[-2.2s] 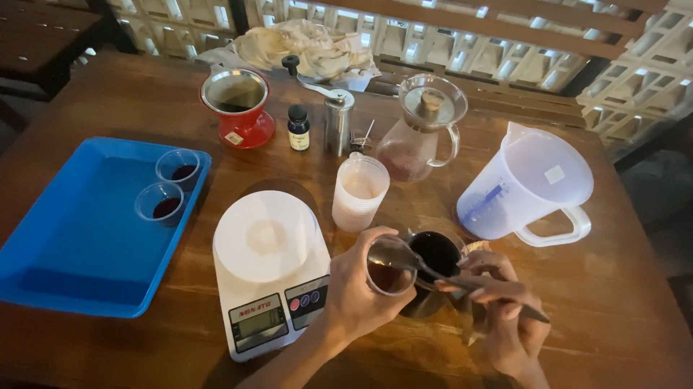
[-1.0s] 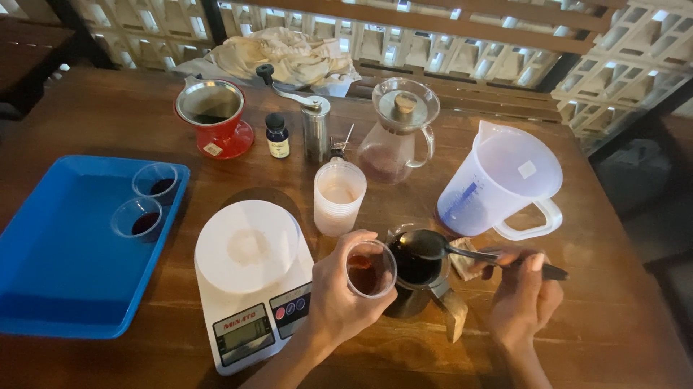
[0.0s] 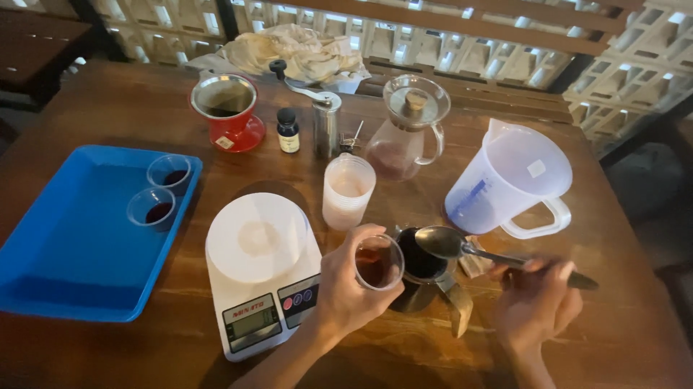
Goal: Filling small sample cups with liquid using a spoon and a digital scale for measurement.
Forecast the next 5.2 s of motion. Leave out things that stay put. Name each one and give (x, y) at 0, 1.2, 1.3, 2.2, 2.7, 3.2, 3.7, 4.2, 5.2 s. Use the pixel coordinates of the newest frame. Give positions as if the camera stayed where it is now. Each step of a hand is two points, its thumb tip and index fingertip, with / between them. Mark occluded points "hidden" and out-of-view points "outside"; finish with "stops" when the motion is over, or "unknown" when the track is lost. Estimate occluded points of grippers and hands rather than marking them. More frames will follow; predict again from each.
small clear plastic cup: (378, 263) (374, 261) (374, 262) (370, 265) (370, 266) (371, 264) (368, 262) (365, 260) (363, 259)
metal spoon: (501, 259) (452, 263) (439, 273) (474, 246) (476, 234) (482, 243) (478, 240) (465, 241) (482, 231)
right hand: (562, 267)/(526, 277) (510, 284)/(482, 278) (493, 291)/(464, 283) (540, 253)/(501, 256) (547, 222)/(497, 232) (546, 233)/(490, 240) (545, 237)/(494, 240) (539, 242)/(495, 253) (550, 224)/(505, 232)

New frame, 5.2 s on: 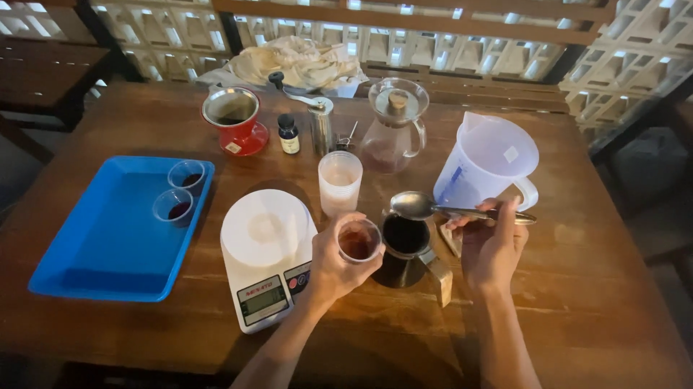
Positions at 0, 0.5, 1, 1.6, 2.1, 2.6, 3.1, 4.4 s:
metal spoon: (461, 212) (454, 213) (452, 228) (456, 224) (455, 228) (416, 239) (453, 230) (463, 228)
right hand: (518, 202)/(481, 211) (508, 197)/(471, 213) (502, 210)/(462, 228) (512, 209)/(470, 227) (511, 218)/(468, 232) (472, 235)/(428, 245) (504, 211)/(463, 232) (521, 219)/(477, 232)

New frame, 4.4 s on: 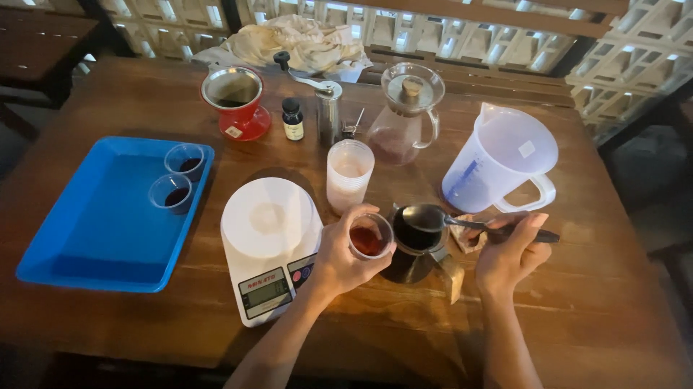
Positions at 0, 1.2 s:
metal spoon: (478, 226) (433, 241)
right hand: (541, 219)/(492, 231) (484, 247)/(441, 241)

